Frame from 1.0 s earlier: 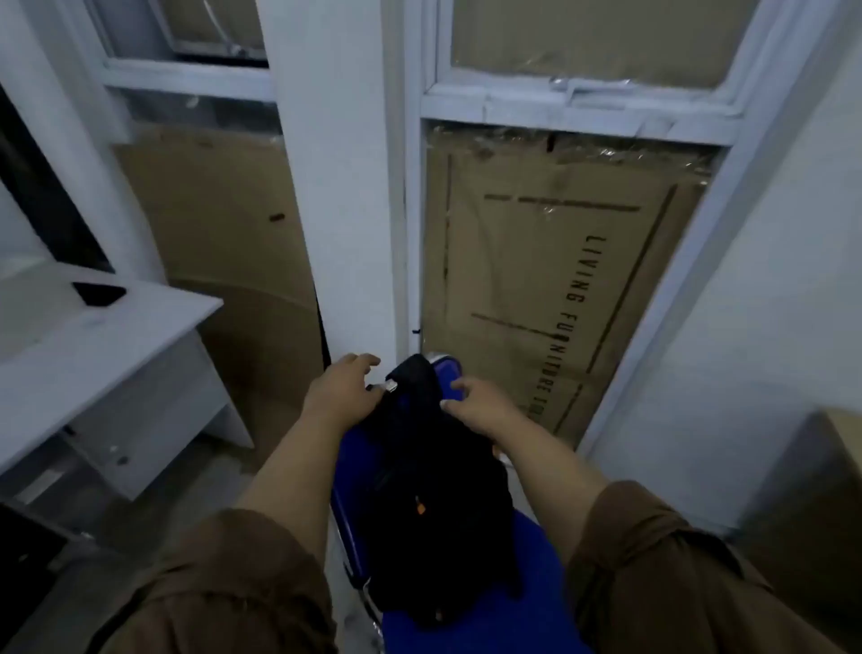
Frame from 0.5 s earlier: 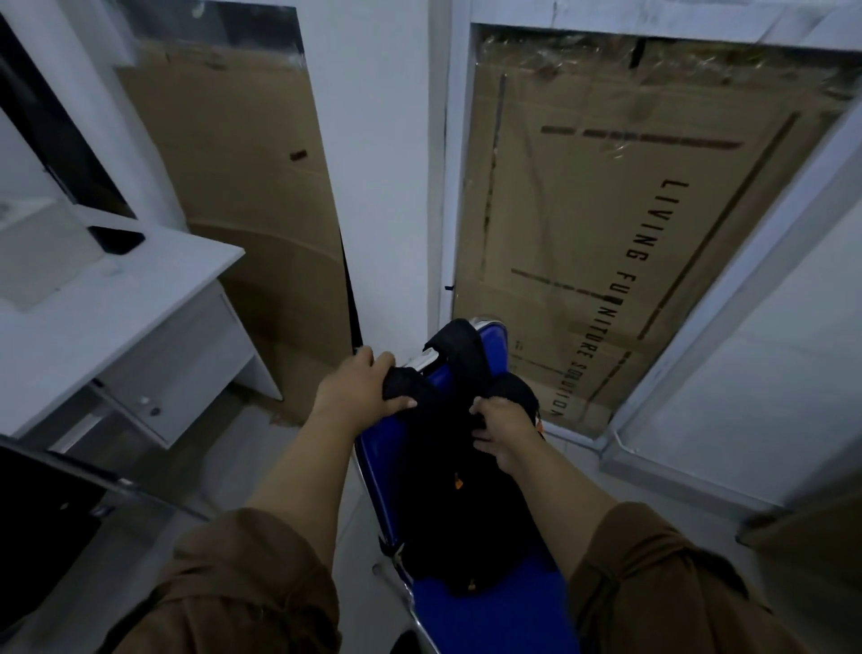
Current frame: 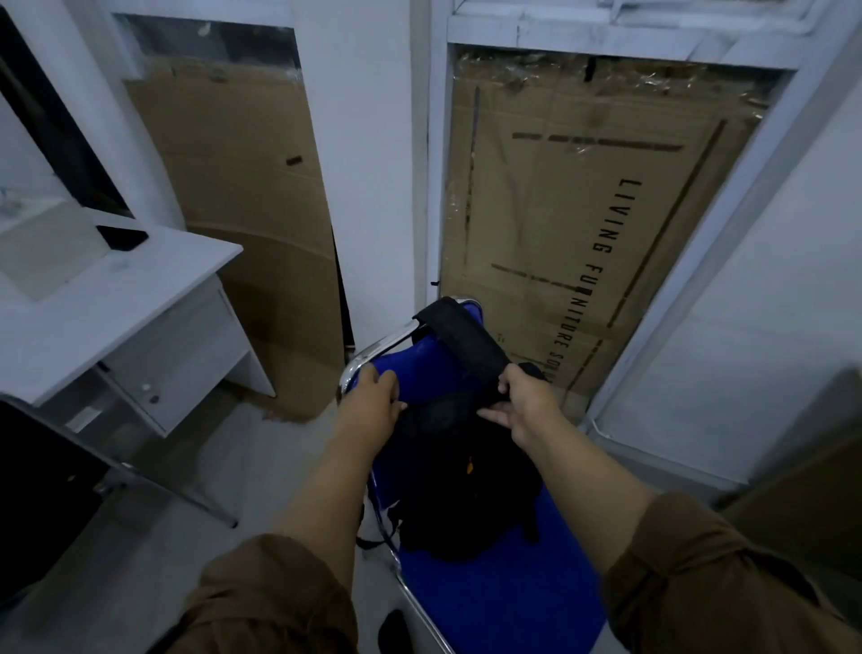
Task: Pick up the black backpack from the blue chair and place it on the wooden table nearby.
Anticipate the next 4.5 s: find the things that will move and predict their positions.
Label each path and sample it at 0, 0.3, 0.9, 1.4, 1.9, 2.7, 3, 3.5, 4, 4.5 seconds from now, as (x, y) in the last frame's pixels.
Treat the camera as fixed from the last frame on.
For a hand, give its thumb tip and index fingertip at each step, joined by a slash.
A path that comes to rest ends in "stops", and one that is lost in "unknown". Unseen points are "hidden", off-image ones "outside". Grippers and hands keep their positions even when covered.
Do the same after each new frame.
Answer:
black backpack: (469, 472) (488, 488) (484, 463) (512, 482) (611, 512) hidden hidden hidden hidden hidden
left hand: (406, 398)/(390, 396) (479, 448)/(465, 430) (473, 418)/(472, 420) (514, 411)/(518, 417) (625, 379)/(625, 378) outside unknown
right hand: (493, 381)/(498, 385) (488, 388)/(488, 395) (502, 327)/(485, 323) (570, 407)/(546, 384) (689, 412)/(689, 417) unknown

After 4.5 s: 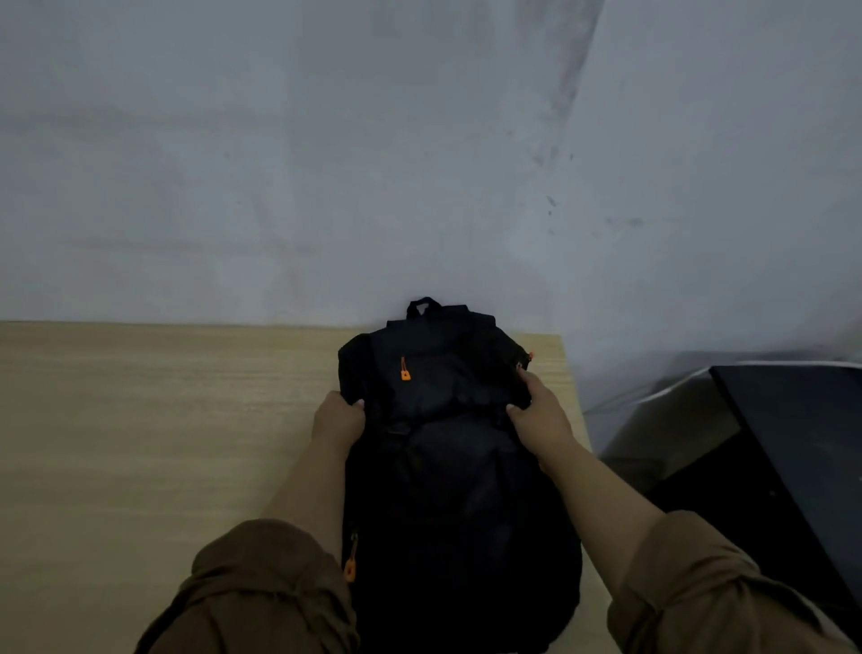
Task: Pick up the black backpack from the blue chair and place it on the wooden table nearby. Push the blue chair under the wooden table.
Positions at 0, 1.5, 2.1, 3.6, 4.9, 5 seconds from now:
black backpack: (455, 475) (386, 585) stops

